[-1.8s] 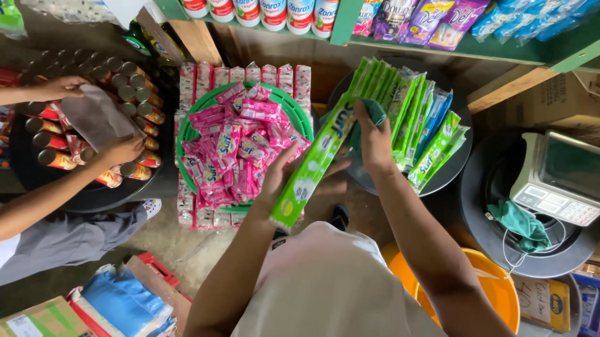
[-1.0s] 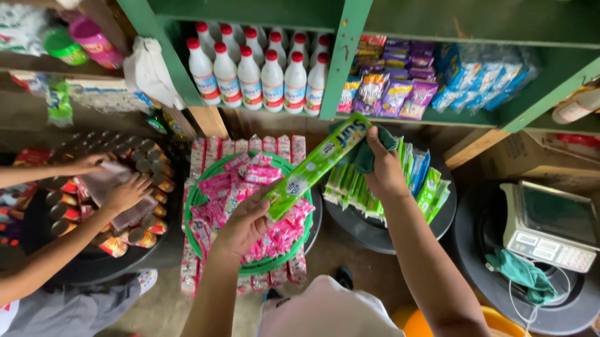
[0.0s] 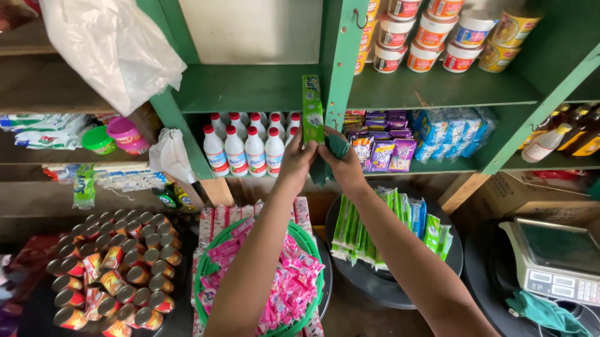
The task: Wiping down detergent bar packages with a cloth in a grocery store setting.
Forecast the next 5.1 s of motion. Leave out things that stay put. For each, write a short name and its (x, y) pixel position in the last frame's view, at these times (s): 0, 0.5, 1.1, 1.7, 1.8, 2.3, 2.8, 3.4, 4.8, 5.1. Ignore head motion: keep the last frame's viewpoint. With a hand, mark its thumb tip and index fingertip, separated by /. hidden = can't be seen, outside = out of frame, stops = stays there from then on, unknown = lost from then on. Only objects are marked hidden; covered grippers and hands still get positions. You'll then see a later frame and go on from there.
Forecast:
green Surf detergent bar: (312, 110) (319, 93) (320, 92) hidden hidden hidden hidden hidden hidden hidden
green Surf detergent bar: hidden hidden hidden (386, 216) (386, 216) (386, 216) (381, 242) (349, 298) (327, 279) (328, 265)
dark teal cloth: (328, 155) (337, 139) (336, 139) (379, 257) (394, 262) (427, 289) (417, 261) (359, 252) (338, 259) (315, 311)
left hand: (314, 141)/(309, 123) (323, 121)/(312, 114) (317, 123)/(313, 112) (323, 223)/(328, 211) (335, 244)/(340, 234) (388, 267)/(370, 253) (368, 274)/(366, 269) (315, 271)/(346, 263) (299, 254)/(339, 241) (296, 247)/(333, 233)
right hand: (321, 148)/(324, 128) (328, 124)/(339, 121) (328, 124)/(338, 125) (383, 242)/(379, 240) (396, 255)/(393, 250) (438, 285)/(436, 282) (426, 257)/(423, 255) (369, 245)/(363, 238) (333, 284)/(321, 260) outside/(299, 318)

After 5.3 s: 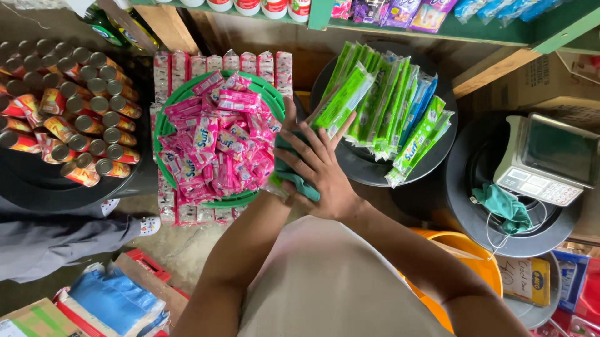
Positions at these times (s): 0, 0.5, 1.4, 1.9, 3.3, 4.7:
green Surf detergent bar: (321, 129) (324, 135) (317, 149) (326, 135) (327, 156) (349, 152)
dark teal cloth: (294, 168) (325, 143) (360, 113) (331, 142) (380, 116) (421, 120)
left hand: (285, 99)/(337, 91) (295, 110)/(337, 108) (292, 110)/(344, 106) (294, 105)/(341, 102) (304, 113)/(360, 118) (322, 150)/(360, 138)
right hand: (284, 188)/(276, 151) (317, 156)/(304, 129) (348, 121)/(343, 96) (324, 150)/(317, 123) (372, 118)/(375, 91) (424, 114)/(418, 96)

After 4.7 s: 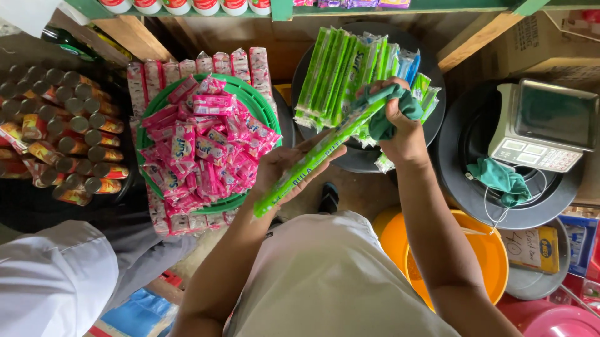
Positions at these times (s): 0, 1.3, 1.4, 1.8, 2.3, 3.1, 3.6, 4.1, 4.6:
green Surf detergent bar: (321, 152) (308, 141) (305, 149) (303, 129) (285, 139) (266, 139) (283, 132) (285, 124) (287, 160)
dark teal cloth: (392, 110) (322, 132) (344, 106) (289, 168) (281, 151) (250, 199) (261, 179) (260, 177) (334, 97)
left hand: (294, 152)/(333, 134) (277, 125)/(311, 123) (286, 129)/(321, 117) (268, 115)/(306, 115) (249, 124)/(287, 116) (225, 118)/(270, 104) (239, 119)/(281, 115) (245, 111)/(288, 99) (260, 146)/(305, 122)
right hand: (393, 104)/(386, 85) (316, 142)/(303, 118) (332, 119)/(323, 94) (289, 179)/(276, 150) (277, 154)/(265, 125) (248, 216)/(222, 197) (259, 189)/(234, 167) (263, 186)/(243, 158) (328, 105)/(323, 78)

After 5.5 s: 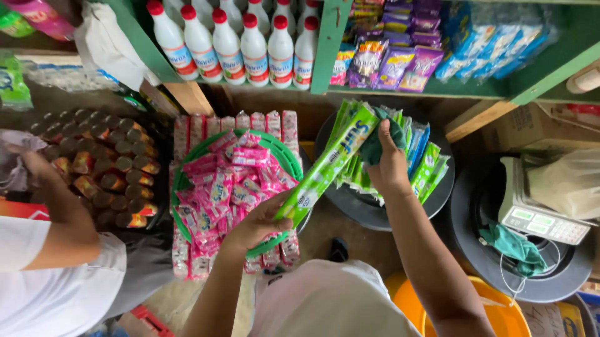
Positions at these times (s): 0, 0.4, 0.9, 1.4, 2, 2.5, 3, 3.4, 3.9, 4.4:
green Surf detergent bar: (327, 164) (305, 72) outside outside outside hidden hidden hidden hidden hidden
green Surf detergent bar: hidden hidden hidden hidden hidden (386, 136) (386, 136) (387, 150) (405, 179) (335, 191)
dark teal cloth: (382, 139) (331, 120) (347, 20) outside (346, 45) (398, 189) (420, 210) (419, 205) (416, 174) (362, 179)
left hand: (294, 228)/(299, 194) (303, 159)/(297, 121) (315, 17)/outside outside outside (341, 170)/(340, 164) (382, 177)/(374, 163) (365, 181)/(360, 175) (365, 213)/(364, 204) (315, 181)/(336, 183)
right hand: (381, 123)/(373, 117) (318, 116)/(312, 100) (331, 25)/outside outside (338, 49)/outside (395, 182)/(394, 181) (421, 205)/(419, 205) (417, 200)/(414, 198) (415, 159)/(405, 161) (356, 167)/(353, 164)

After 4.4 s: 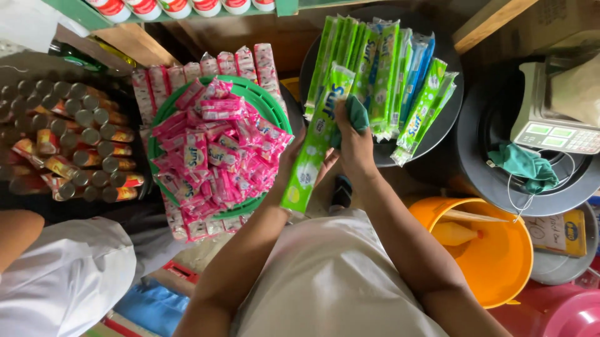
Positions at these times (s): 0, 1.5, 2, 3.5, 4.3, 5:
green Surf detergent bar: (318, 139) (282, 134) (261, 95) (255, 124) (260, 132) (278, 150)
dark teal cloth: (352, 117) (301, 67) (253, 153) (246, 147) (275, 108) (328, 85)
left hand: (297, 126)/(321, 126) (248, 97)/(294, 86) (220, 90)/(266, 67) (237, 107)/(262, 95) (227, 121)/(251, 106) (272, 143)/(298, 109)
right hand: (343, 104)/(341, 100) (292, 96)/(278, 70) (260, 179)/(234, 151) (256, 174)/(225, 148) (273, 138)/(253, 108) (329, 74)/(312, 68)

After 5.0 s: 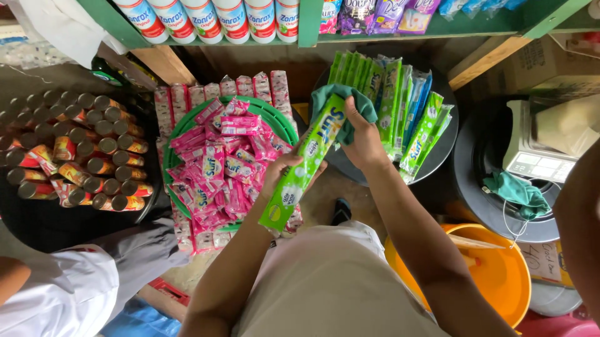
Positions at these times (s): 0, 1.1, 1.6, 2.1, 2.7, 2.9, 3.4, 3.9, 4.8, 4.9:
green Surf detergent bar: (305, 162) (291, 158) (289, 161) (302, 141) (304, 138) (305, 156) (302, 137) (303, 145) (286, 117) (283, 109)
dark teal cloth: (347, 108) (331, 107) (335, 107) (309, 138) (293, 162) (347, 111) (296, 146) (356, 132) (322, 185) (319, 177)
left hand: (295, 157)/(317, 129) (283, 136)/(313, 119) (274, 125)/(313, 120) (275, 124)/(324, 118) (280, 114)/(304, 120) (282, 123)/(321, 115) (281, 122)/(315, 110) (297, 134)/(319, 117) (274, 112)/(274, 84) (270, 109)/(277, 81)
right hand: (348, 98)/(333, 93) (318, 123)/(316, 97) (325, 119)/(319, 93) (305, 166)/(290, 133) (292, 181)/(275, 154) (331, 125)/(324, 103) (290, 168)/(273, 148) (356, 114)/(349, 120) (301, 186)/(300, 181) (299, 180)/(298, 174)

